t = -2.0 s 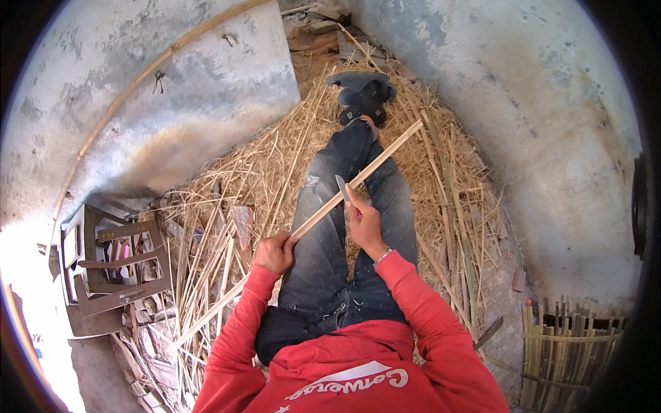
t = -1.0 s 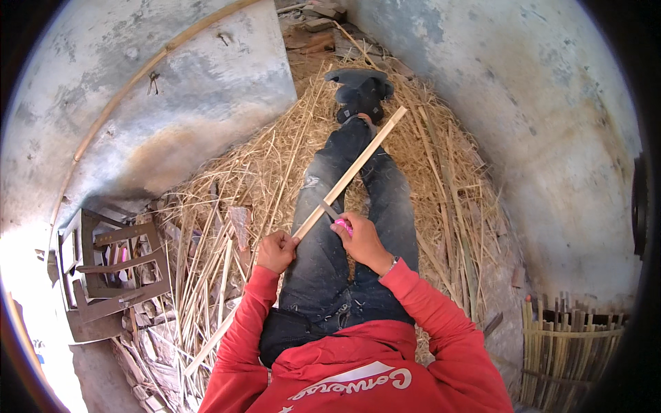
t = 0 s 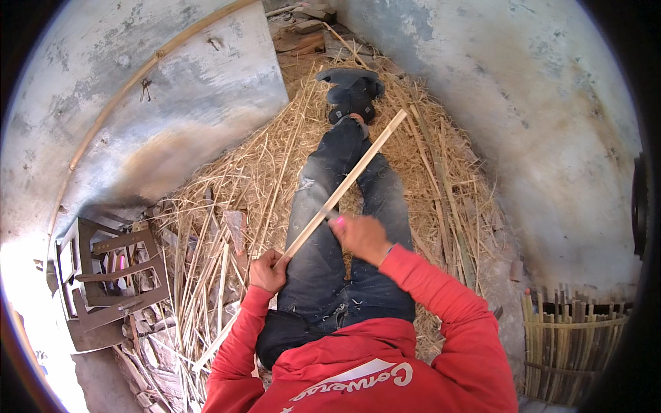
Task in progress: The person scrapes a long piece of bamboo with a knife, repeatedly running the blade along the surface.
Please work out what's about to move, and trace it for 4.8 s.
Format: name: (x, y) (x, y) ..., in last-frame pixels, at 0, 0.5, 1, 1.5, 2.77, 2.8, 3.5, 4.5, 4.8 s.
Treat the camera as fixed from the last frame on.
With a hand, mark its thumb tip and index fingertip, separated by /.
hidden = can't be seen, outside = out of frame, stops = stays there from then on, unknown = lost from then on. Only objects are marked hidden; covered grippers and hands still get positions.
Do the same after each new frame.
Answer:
long flat bamboo strip: (299, 243) (285, 256) (295, 236) (275, 260) (259, 279) (261, 277) (264, 267) (277, 260) (273, 272)
knife with pink handle: (335, 218) (352, 192) (330, 223) (372, 176) (426, 148) (425, 152) (334, 215) (308, 218) (328, 202)
left hand: (286, 258)/(281, 262) (274, 268)/(268, 272) (288, 248)/(284, 246) (264, 277)/(264, 268) (242, 300)/(241, 298) (243, 300)/(243, 298) (249, 286)/(248, 282) (267, 276)/(263, 278) (262, 288)/(260, 288)
right hand: (332, 224)/(347, 227) (355, 200)/(367, 199) (326, 228)/(337, 236) (369, 181)/(377, 192) (429, 148)/(434, 164) (425, 148)/(430, 164) (334, 221)/(351, 214) (316, 213)/(337, 212) (329, 207)/(345, 207)

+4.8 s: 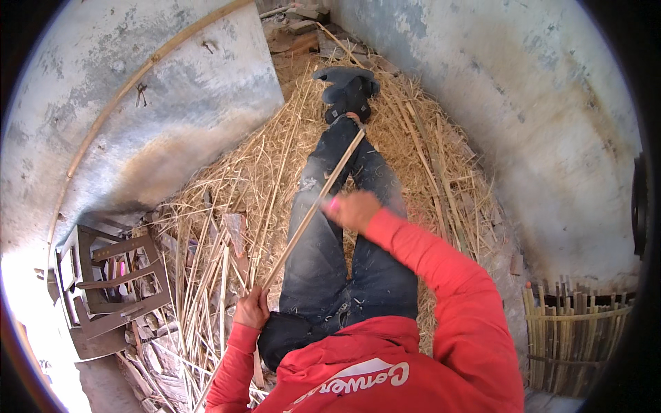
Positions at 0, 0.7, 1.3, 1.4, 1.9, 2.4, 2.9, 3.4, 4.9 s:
long flat bamboo strip: (274, 275) (244, 301) (265, 265) (266, 264) (268, 267) (273, 262) (283, 249) (292, 244) (291, 235)
knife with pink handle: (326, 202) (428, 131) (367, 164) (352, 174) (329, 197) (353, 169) (337, 196) (352, 173) (328, 190)
left hand: (263, 291)/(262, 291) (230, 323)/(230, 323) (250, 284)/(249, 282) (252, 282)/(251, 280) (257, 282)/(257, 286) (263, 276)/(263, 280) (275, 260)/(273, 263) (285, 254)/(282, 256) (282, 253)/(279, 250)
right hand: (327, 208)/(343, 207) (428, 130)/(436, 142) (372, 161)/(373, 175) (359, 174)/(359, 185) (338, 199)/(344, 207) (359, 172)/(358, 183) (341, 198)/(344, 208) (355, 179)/(357, 195) (335, 197)/(338, 205)

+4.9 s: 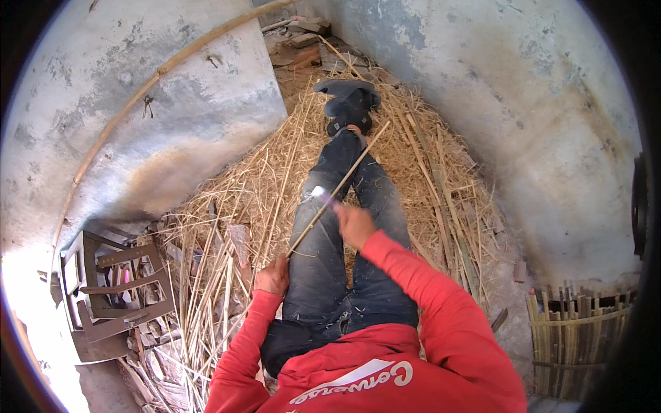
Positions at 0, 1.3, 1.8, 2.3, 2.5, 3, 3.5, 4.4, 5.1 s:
long flat bamboo strip: (295, 245) (289, 250) (267, 277) (276, 265) (284, 260) (291, 247) (296, 246) (298, 247) (295, 251)
knife with pink handle: (332, 201) (337, 200) (358, 182) (349, 186) (324, 217) (322, 221) (341, 204) (309, 241) (402, 175)
left hand: (286, 262)/(283, 260) (284, 268)/(277, 259) (250, 306)/(247, 299) (261, 290)/(257, 284) (271, 284)/(268, 277) (282, 262)/(278, 259) (291, 258)/(287, 256) (292, 258)/(289, 251) (280, 272)/(280, 261)
right hand: (339, 208)/(342, 216) (338, 201)/(348, 213) (364, 183)/(359, 169) (353, 201)/(348, 181) (334, 228)/(323, 212) (336, 226)/(326, 211) (343, 213)/(335, 197) (305, 250)/(312, 247) (408, 183)/(406, 168)

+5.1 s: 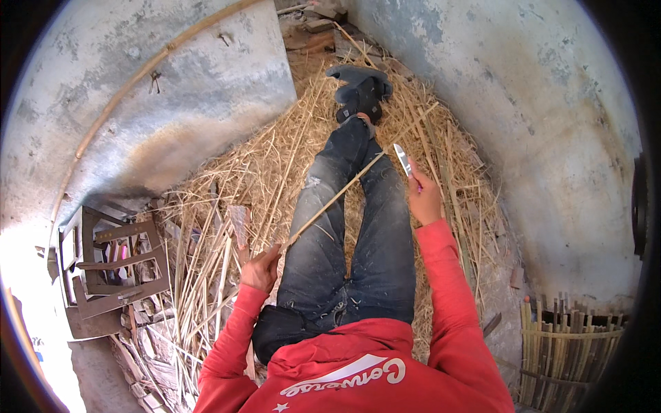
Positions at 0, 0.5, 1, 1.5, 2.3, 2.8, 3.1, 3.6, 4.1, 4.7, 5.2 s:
long flat bamboo strip: (294, 237) (289, 244) (299, 237) (304, 230) (300, 229) (303, 229) (300, 236) (289, 240) (263, 260) (294, 241) (303, 231)
knife with pink handle: (408, 168) (379, 167) (326, 208) (343, 208) (302, 254) (331, 224) (331, 221) (409, 181) (394, 170) (324, 213) (340, 208)
left hand: (277, 258)/(278, 247) (266, 265)/(269, 255) (290, 251)/(289, 242) (295, 243)/(294, 235) (296, 237)/(296, 232) (298, 242)/(300, 239) (298, 247)/(302, 251) (277, 260)/(275, 268) (239, 280)/(229, 284) (283, 255)/(271, 261) (298, 242)/(285, 249)
right hand: (413, 177)/(412, 161) (382, 176)/(379, 159) (333, 217)/(326, 199) (338, 210)/(338, 196) (308, 255)/(313, 251) (322, 235)/(333, 230) (325, 227)/(333, 226) (409, 189)/(406, 189) (395, 178)/(395, 158) (332, 221)/(326, 201) (339, 212)/(341, 193)

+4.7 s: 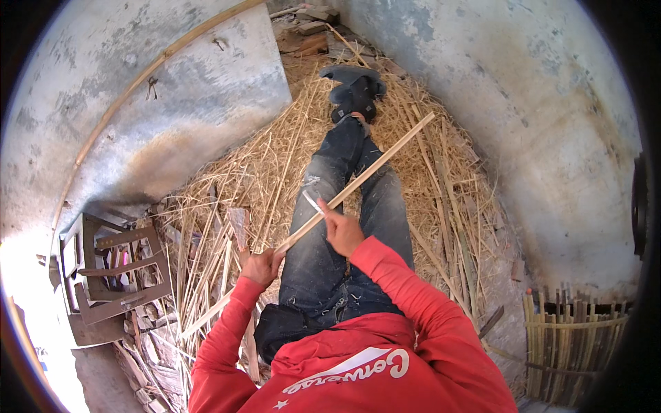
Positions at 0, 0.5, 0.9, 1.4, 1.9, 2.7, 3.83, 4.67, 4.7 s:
long flat bamboo strip: (292, 240) (301, 230) (270, 251) (248, 264) (243, 263) (260, 253) (296, 231) (263, 252) (262, 253)
knife with pink handle: (320, 211) (336, 205) (345, 189) (392, 159) (403, 163) (394, 164) (343, 197) (377, 165) (367, 169)
left hand: (282, 255)/(271, 261) (296, 240)/(283, 248) (251, 273)/(242, 278) (222, 289)/(218, 291) (217, 282)/(212, 283) (235, 271)/(228, 274) (287, 241)/(281, 242) (243, 272)/(231, 279) (245, 270)/(233, 277)
right hand: (329, 218)/(322, 199) (335, 209)/(336, 190) (352, 202)/(344, 183) (392, 163)/(391, 148) (403, 167)/(403, 151) (396, 172)/(393, 161) (338, 202)/(340, 201) (373, 164)/(377, 180) (368, 168)/(373, 182)

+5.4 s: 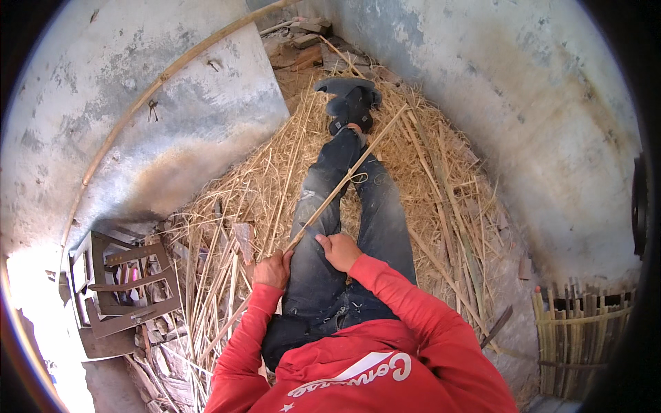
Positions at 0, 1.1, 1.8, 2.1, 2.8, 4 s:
long flat bamboo strip: (294, 242) (311, 250) (314, 261) (322, 254) (327, 265) (336, 272)
knife with pink handle: (318, 236) (331, 242) (380, 194) (350, 222) (362, 220) (379, 185)
left hand: (290, 252)/(279, 261) (307, 258)/(302, 252) (308, 274)/(305, 277) (319, 260)/(323, 255) (315, 274)/(327, 277) (326, 284)/(329, 280)
right hand: (316, 237)/(328, 250) (318, 263)/(322, 258) (353, 202)/(359, 199) (328, 235)/(330, 235) (349, 234)/(335, 228) (376, 194)/(391, 216)

